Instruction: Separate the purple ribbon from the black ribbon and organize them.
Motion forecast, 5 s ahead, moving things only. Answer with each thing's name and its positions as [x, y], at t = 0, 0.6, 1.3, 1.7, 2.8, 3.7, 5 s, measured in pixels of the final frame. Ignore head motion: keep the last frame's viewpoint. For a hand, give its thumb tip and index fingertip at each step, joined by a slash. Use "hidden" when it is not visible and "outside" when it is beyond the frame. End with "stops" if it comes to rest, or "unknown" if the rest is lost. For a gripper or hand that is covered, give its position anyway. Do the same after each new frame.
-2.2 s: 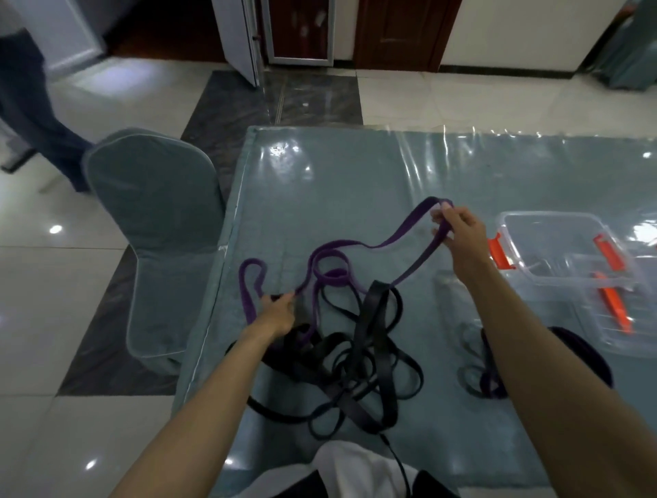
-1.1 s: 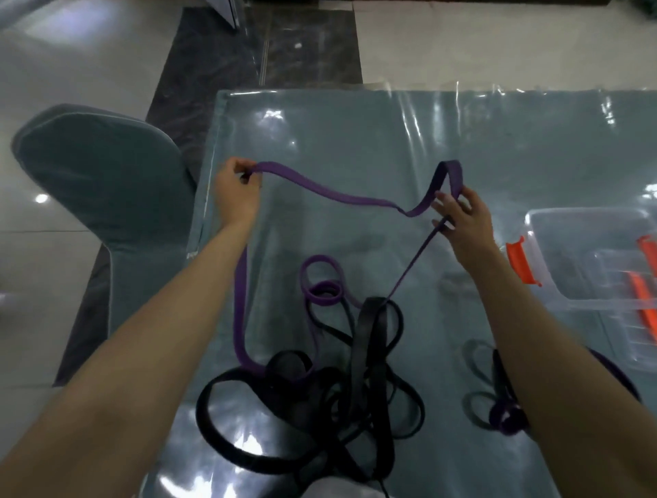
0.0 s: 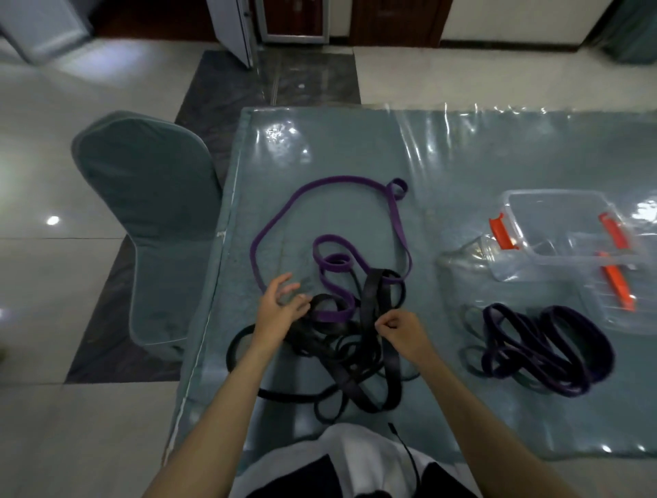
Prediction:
purple ribbon: [331, 246] [331, 246] [331, 246] [331, 246] [331, 246] [329, 251] [332, 261]
black ribbon: [339, 347] [351, 346] [352, 345] [353, 351] [364, 310] [365, 322] [370, 323]
left hand: [306, 299]/[296, 279] [290, 323]/[289, 322] [299, 377]/[287, 354] [273, 304]/[273, 304] [286, 195]/[291, 195] [319, 269]/[320, 260] [315, 269]/[318, 256]
right hand: [379, 330]/[378, 330] [428, 339]/[434, 326] [357, 365]/[370, 380] [348, 364]/[370, 354] [397, 202]/[392, 196] [380, 212]/[380, 210] [426, 294]/[430, 290]

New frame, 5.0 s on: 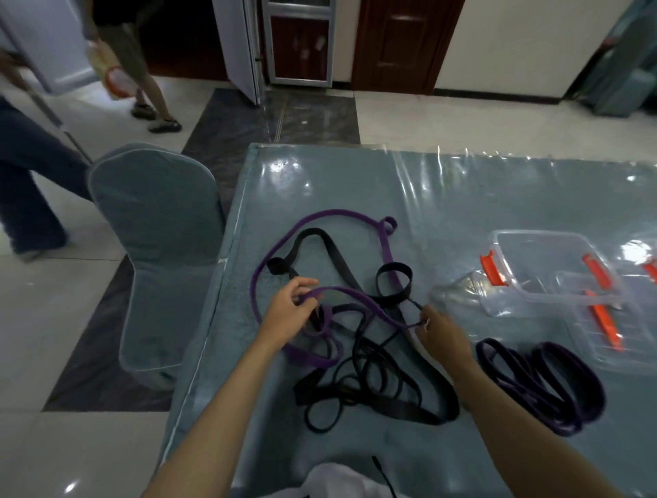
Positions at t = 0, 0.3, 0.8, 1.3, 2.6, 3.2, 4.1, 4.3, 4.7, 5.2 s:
purple ribbon: [331, 292] [339, 299] [321, 302] [309, 269] [318, 247] [320, 255] [446, 355] [498, 361] [527, 371] [512, 382]
left hand: [314, 299]/[318, 286] [299, 302]/[298, 293] [267, 329]/[256, 327] [250, 256]/[257, 257] [281, 233]/[265, 217] [271, 216]/[272, 224] [460, 318]/[454, 319] [535, 317]/[532, 319] [586, 356]/[555, 329] [537, 388]/[518, 343]
right hand: [420, 327]/[424, 323] [448, 299]/[449, 289] [396, 276]/[415, 263] [373, 264]/[383, 246] [375, 238]/[380, 236] [373, 241]/[379, 231] [497, 351]/[506, 340] [566, 352]/[582, 339] [607, 385]/[608, 368] [620, 394]/[618, 375]

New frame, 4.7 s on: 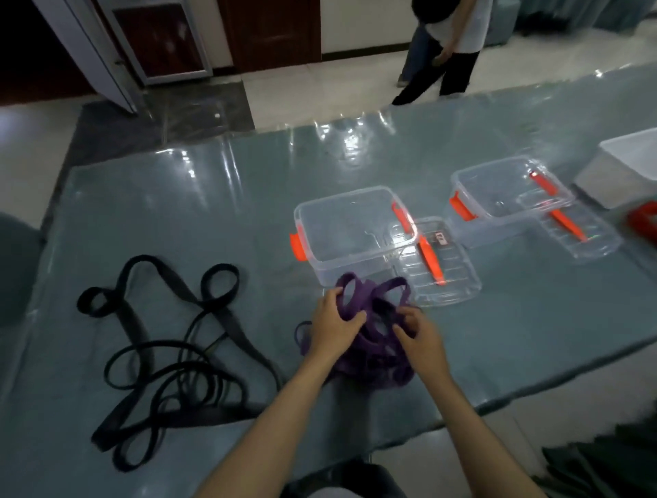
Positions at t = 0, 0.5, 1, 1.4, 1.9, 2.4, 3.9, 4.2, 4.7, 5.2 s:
purple ribbon: [372, 327] [365, 340] [387, 330] [336, 350] stops
black ribbon: [174, 359] [174, 359] [181, 356] [182, 352] [172, 340] [182, 335] [244, 344] [359, 336] [538, 320] [578, 260]
left hand: [364, 311]/[345, 291] [340, 351]/[324, 312] [213, 423]/[208, 375] [168, 413]/[182, 388] [111, 372]/[113, 344] [129, 348]/[131, 295] [199, 364]/[189, 316] [332, 357]/[320, 301] [530, 325]/[529, 274] [583, 266]/[570, 225]
right hand: [395, 330]/[396, 313] [415, 332]/[416, 314] [310, 344]/[303, 337] [238, 378]/[237, 356] [208, 334]/[205, 300] [215, 311]/[210, 279] [257, 354]/[254, 335] [388, 352]/[392, 333] [582, 334]/[599, 316] [612, 273]/[617, 255]

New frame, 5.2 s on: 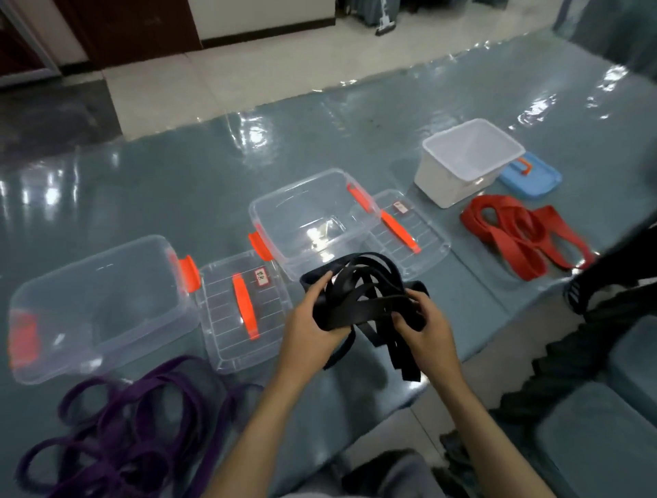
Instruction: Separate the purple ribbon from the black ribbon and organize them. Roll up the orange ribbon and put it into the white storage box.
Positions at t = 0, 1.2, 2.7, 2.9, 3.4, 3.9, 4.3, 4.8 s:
black ribbon: [364, 303] [376, 309] [405, 296] stops
orange ribbon: [521, 234] [521, 234] [564, 202] [552, 189] [553, 189] [573, 181] [582, 169] [581, 159]
left hand: [346, 325]/[334, 274] [413, 297]/[404, 280] [577, 164]/[582, 111] [575, 146]/[542, 123] [581, 128]/[562, 112] [551, 116]/[560, 105] [609, 111]/[599, 98] [616, 107]/[616, 91]
right hand: [393, 316]/[396, 295] [450, 286]/[437, 273] [554, 166]/[542, 149] [550, 142]/[550, 132] [559, 139]/[555, 135] [578, 125]/[589, 107] [620, 85]/[631, 72] [628, 83]/[619, 92]

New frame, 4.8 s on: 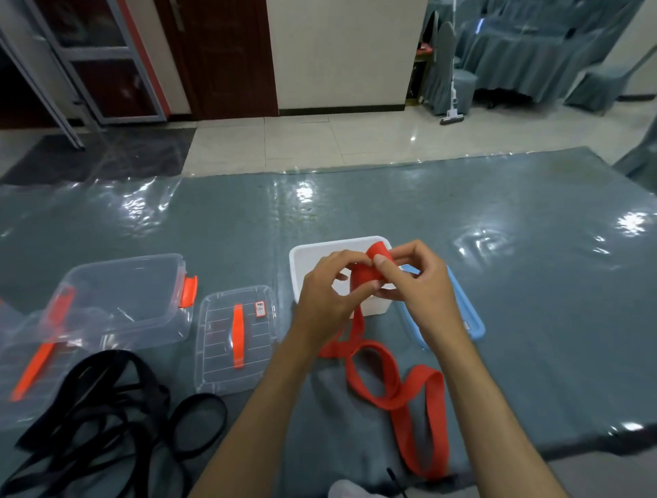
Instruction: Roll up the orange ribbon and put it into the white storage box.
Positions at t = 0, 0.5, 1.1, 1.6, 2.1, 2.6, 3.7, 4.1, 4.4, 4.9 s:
orange ribbon: [378, 329] [390, 331] [391, 299] [384, 289] [388, 254] [399, 197] [387, 224] [395, 214] [409, 208] [435, 200]
left hand: [376, 281]/[371, 261] [378, 297]/[373, 279] [392, 293]/[380, 269] [383, 286]/[372, 255] [381, 242]/[386, 207] [400, 194]/[372, 180] [380, 227]/[376, 197] [375, 223]/[367, 194] [384, 220]/[371, 194] [411, 218]/[397, 182]
right hand: [377, 257]/[382, 263] [395, 272]/[405, 262] [404, 264]/[394, 285] [393, 267]/[379, 281] [405, 225]/[403, 206] [412, 196]/[415, 182] [388, 221]/[403, 214] [393, 216]/[401, 203] [409, 209]/[424, 192] [431, 199]/[435, 198]

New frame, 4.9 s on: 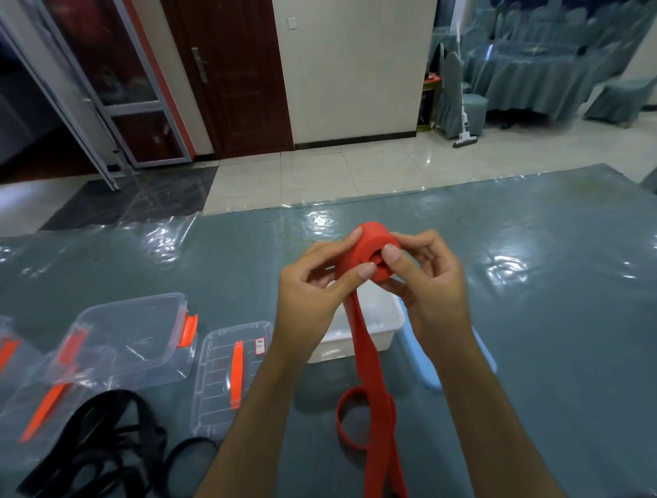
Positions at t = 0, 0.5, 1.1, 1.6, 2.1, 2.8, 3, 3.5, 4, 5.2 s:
orange ribbon: [368, 259] [377, 267] [404, 247] [410, 254] [410, 253] [416, 254] [426, 247] [405, 251] [405, 250] [402, 265]
left hand: [369, 267]/[356, 230] [373, 266]/[363, 233] [403, 258]/[383, 231] [401, 249]/[393, 223] [407, 249]/[387, 236] [410, 256]/[389, 234] [416, 259]/[402, 229] [394, 243]/[386, 226] [395, 245]/[379, 226] [386, 269]/[376, 235]
right hand: [386, 249]/[393, 246] [396, 262]/[413, 261] [421, 246]/[426, 233] [426, 250]/[440, 242] [425, 252]/[435, 227] [438, 245]/[446, 231] [451, 242]/[449, 224] [428, 246]/[429, 240] [427, 240]/[434, 228] [426, 252]/[432, 216]

